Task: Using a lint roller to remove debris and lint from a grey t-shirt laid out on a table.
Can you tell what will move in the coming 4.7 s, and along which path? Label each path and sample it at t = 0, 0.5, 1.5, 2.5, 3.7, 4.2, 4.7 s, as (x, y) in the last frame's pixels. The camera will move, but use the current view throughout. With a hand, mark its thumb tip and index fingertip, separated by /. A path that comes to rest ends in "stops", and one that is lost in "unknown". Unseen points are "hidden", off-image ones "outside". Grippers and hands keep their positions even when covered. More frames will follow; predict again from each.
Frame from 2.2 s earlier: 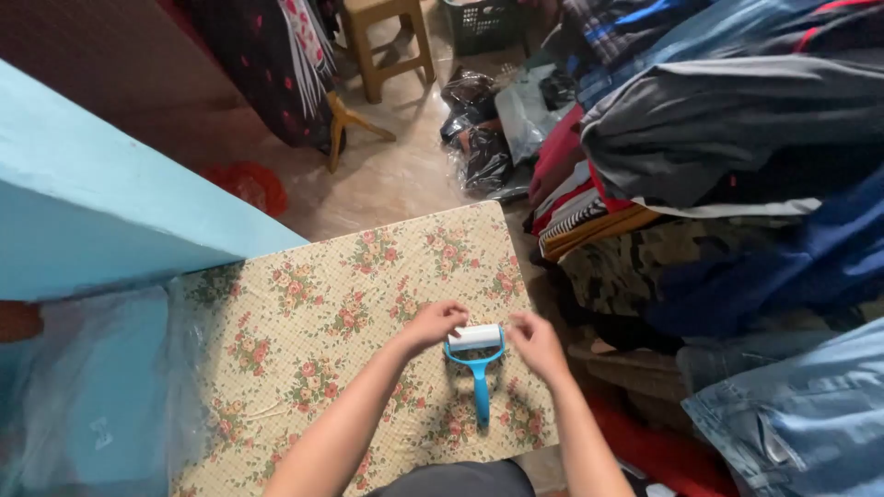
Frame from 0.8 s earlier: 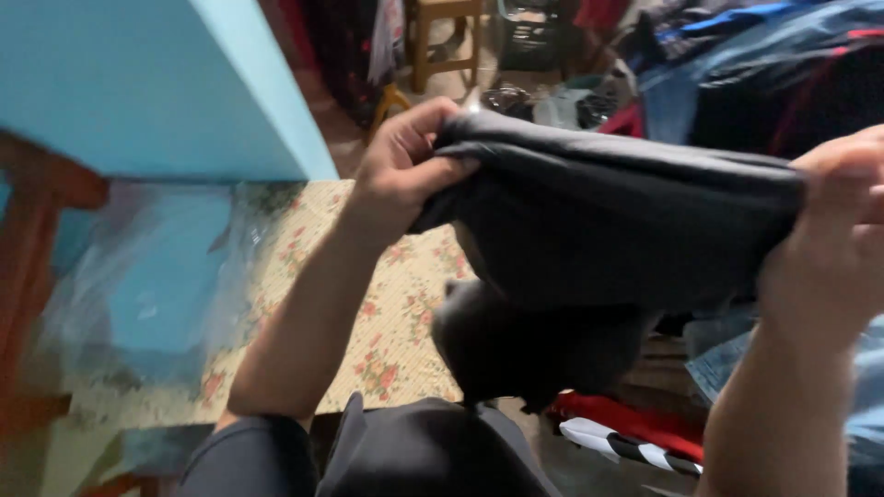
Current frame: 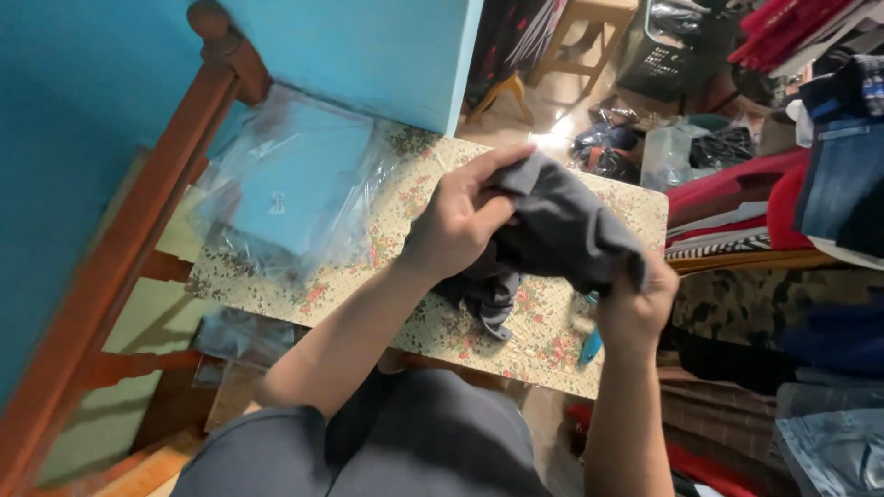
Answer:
grey t-shirt with patterned pocket: (546, 232) (529, 236) (500, 269) (521, 282) (577, 251) (572, 239) (560, 200)
left hand: (515, 211)/(532, 148) (477, 162)/(491, 183) (592, 294)/(563, 290) (526, 279)/(530, 269) (488, 195)/(485, 193) (447, 132)/(424, 140) (408, 54)/(387, 57)
right hand: (620, 241)/(597, 256) (616, 264)/(602, 251) (555, 297)/(542, 268) (562, 299)/(580, 240) (712, 237)/(706, 216) (760, 262)/(742, 239) (849, 209)/(859, 218)

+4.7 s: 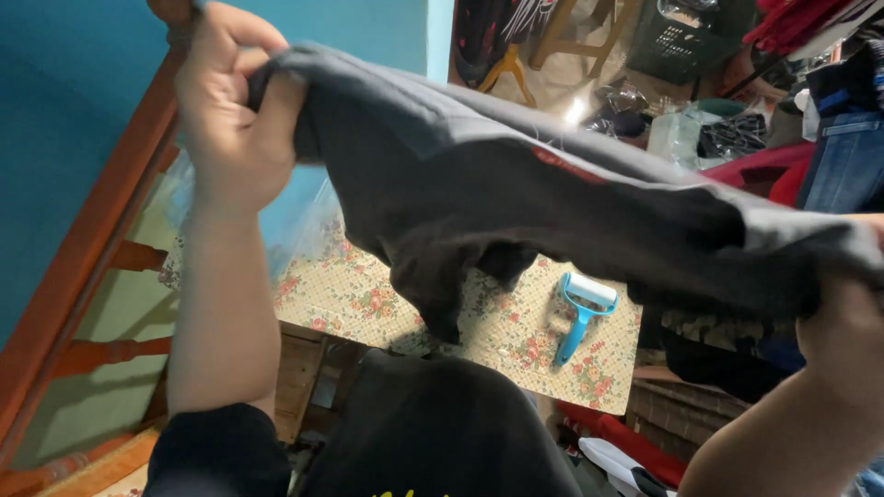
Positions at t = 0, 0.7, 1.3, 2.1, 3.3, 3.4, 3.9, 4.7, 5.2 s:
grey t-shirt with patterned pocket: (518, 207) (505, 234) (495, 272) (465, 231) (479, 245) (479, 246) (475, 266) (472, 259) (469, 257)
left hand: (300, 62)/(280, 64) (373, 163)/(365, 169) (361, 116)/(370, 119) (401, 282)/(393, 284) (410, 328)/(399, 323) (409, 325)/(403, 321) (355, 371)/(353, 366) (350, 357)/(346, 362) (347, 335)/(339, 337)
right hand: (817, 231)/(830, 242) (661, 229)/(655, 241) (660, 206)/(668, 222) (505, 315)/(517, 312) (539, 361)/(537, 349) (547, 361)/(545, 347) (519, 405)/(527, 388) (524, 417)/(535, 417) (509, 402)/(527, 413)

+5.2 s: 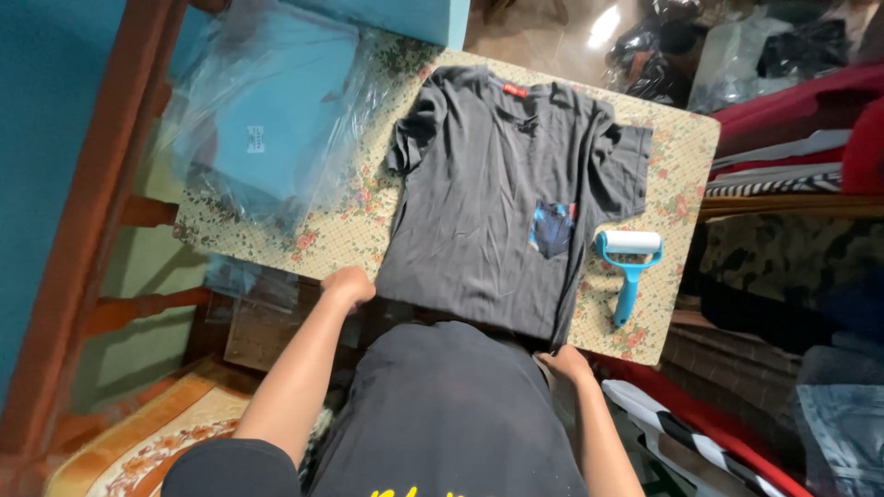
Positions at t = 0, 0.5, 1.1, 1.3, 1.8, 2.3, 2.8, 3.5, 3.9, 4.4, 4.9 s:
left hand: (369, 292)/(360, 293) (431, 144)/(420, 151) (470, 113)/(440, 74) (435, 108)/(426, 92) (393, 68)/(394, 59) (396, 102)/(366, 83) (375, 92)/(367, 92) (358, 111)/(350, 100) (371, 109)/(341, 88) (392, 189)/(372, 187) (387, 218)/(383, 215)
right hand: (536, 357)/(553, 366) (577, 247)/(596, 260) (599, 140)/(622, 103) (611, 150)/(613, 139) (682, 121)/(679, 130) (671, 147)/(693, 147) (677, 163)/(679, 170) (655, 182)/(686, 164) (654, 192)/(706, 179) (670, 216)/(705, 218) (633, 288)/(647, 293)

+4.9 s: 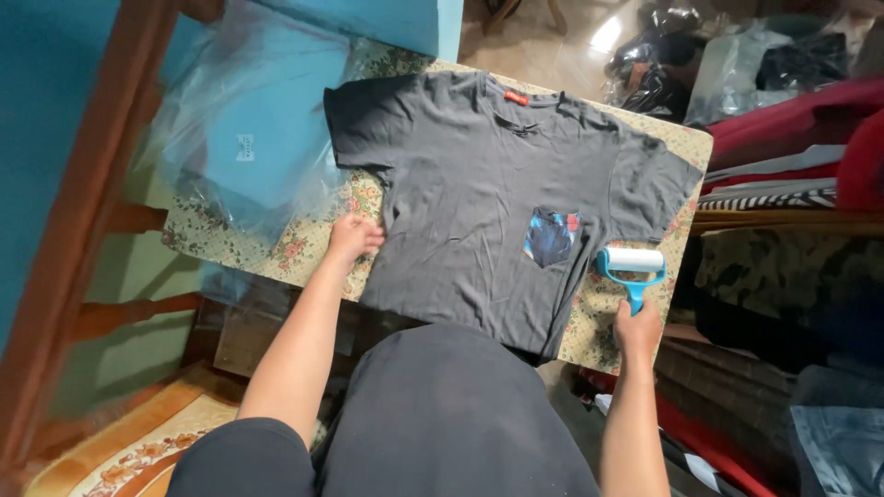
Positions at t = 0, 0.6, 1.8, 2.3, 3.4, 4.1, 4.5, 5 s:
grey t-shirt with patterned pocket: (483, 210) (484, 215) (489, 223) (485, 218) (491, 214) (502, 195) (504, 204) (504, 204)
blue lint roller: (633, 282) (513, 247) (532, 232) stops
left hand: (372, 226)/(368, 223) (384, 248)/(374, 235) (371, 262)/(367, 263) (393, 193)/(385, 188) (419, 88)/(418, 81) (458, 107)/(445, 72) (412, 177)/(388, 145) (405, 241)/(400, 239)
right hand: (620, 299)/(634, 305) (500, 264)/(515, 267) (572, 346)/(571, 340) (603, 261)/(621, 256) (634, 156)/(638, 155) (629, 144)/(662, 111) (616, 223)/(652, 209) (511, 268)/(554, 244)

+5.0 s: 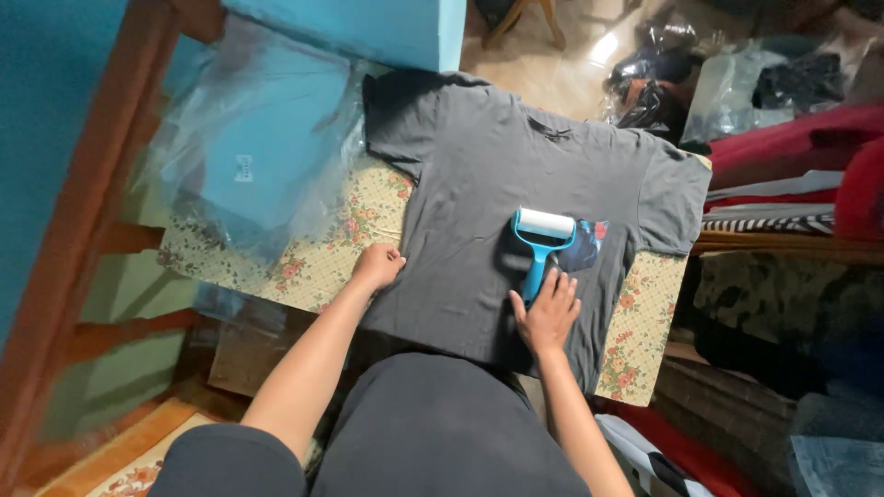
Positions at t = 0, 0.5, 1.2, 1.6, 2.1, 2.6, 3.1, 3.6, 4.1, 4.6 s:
blue lint roller: (541, 247) (541, 247) (541, 247) (541, 247) (541, 247) (541, 247) (541, 247) (541, 247) (527, 260) (478, 247)
left hand: (405, 261)/(400, 259) (402, 306)/(388, 274) (374, 312)/(368, 300) (370, 324)/(364, 320) (394, 239)/(377, 223) (381, 152)/(366, 142) (364, 149)/(363, 153) (420, 210)/(422, 194) (435, 302)/(424, 263) (430, 298)/(410, 250)
right hand: (512, 294)/(555, 271) (545, 341)/(577, 320) (610, 366)/(619, 367) (595, 377)/(600, 382) (589, 376)/(596, 382) (592, 376)/(597, 387) (589, 374)/(597, 380) (579, 349)/(599, 340) (511, 288)/(530, 275) (464, 270)/(479, 260)

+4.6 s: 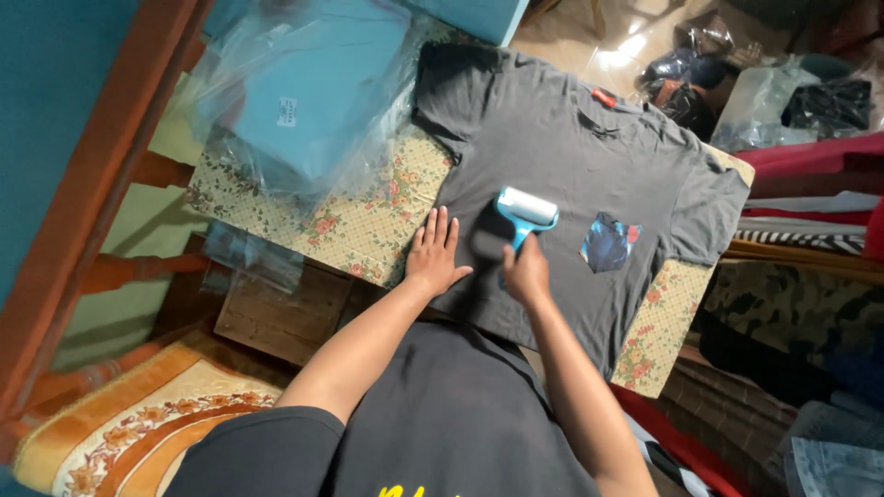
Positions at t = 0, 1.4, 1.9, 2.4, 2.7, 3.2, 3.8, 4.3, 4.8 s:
grey t-shirt with patterned pocket: (559, 214) (559, 214) (559, 214) (559, 214) (559, 214) (559, 214) (553, 218) (550, 221) (535, 235)
blue lint roller: (524, 226) (511, 217) (545, 144) (562, 111) (502, 173) (541, 97) (552, 195) stops
left hand: (470, 272)/(454, 222) (464, 264)/(471, 206) (461, 265)/(472, 203) (463, 263)/(473, 201) (465, 263)/(474, 200) (465, 264)/(474, 203) (441, 239)/(436, 201) (416, 266)/(409, 260) (448, 254)/(440, 230)
right hand: (506, 248)/(521, 240) (501, 241)/(506, 236) (529, 166)/(534, 162) (538, 128)/(551, 130) (488, 197)/(500, 189) (529, 123)/(541, 117) (616, 298)/(655, 301) (611, 341)/(618, 346) (561, 306)/(579, 297)

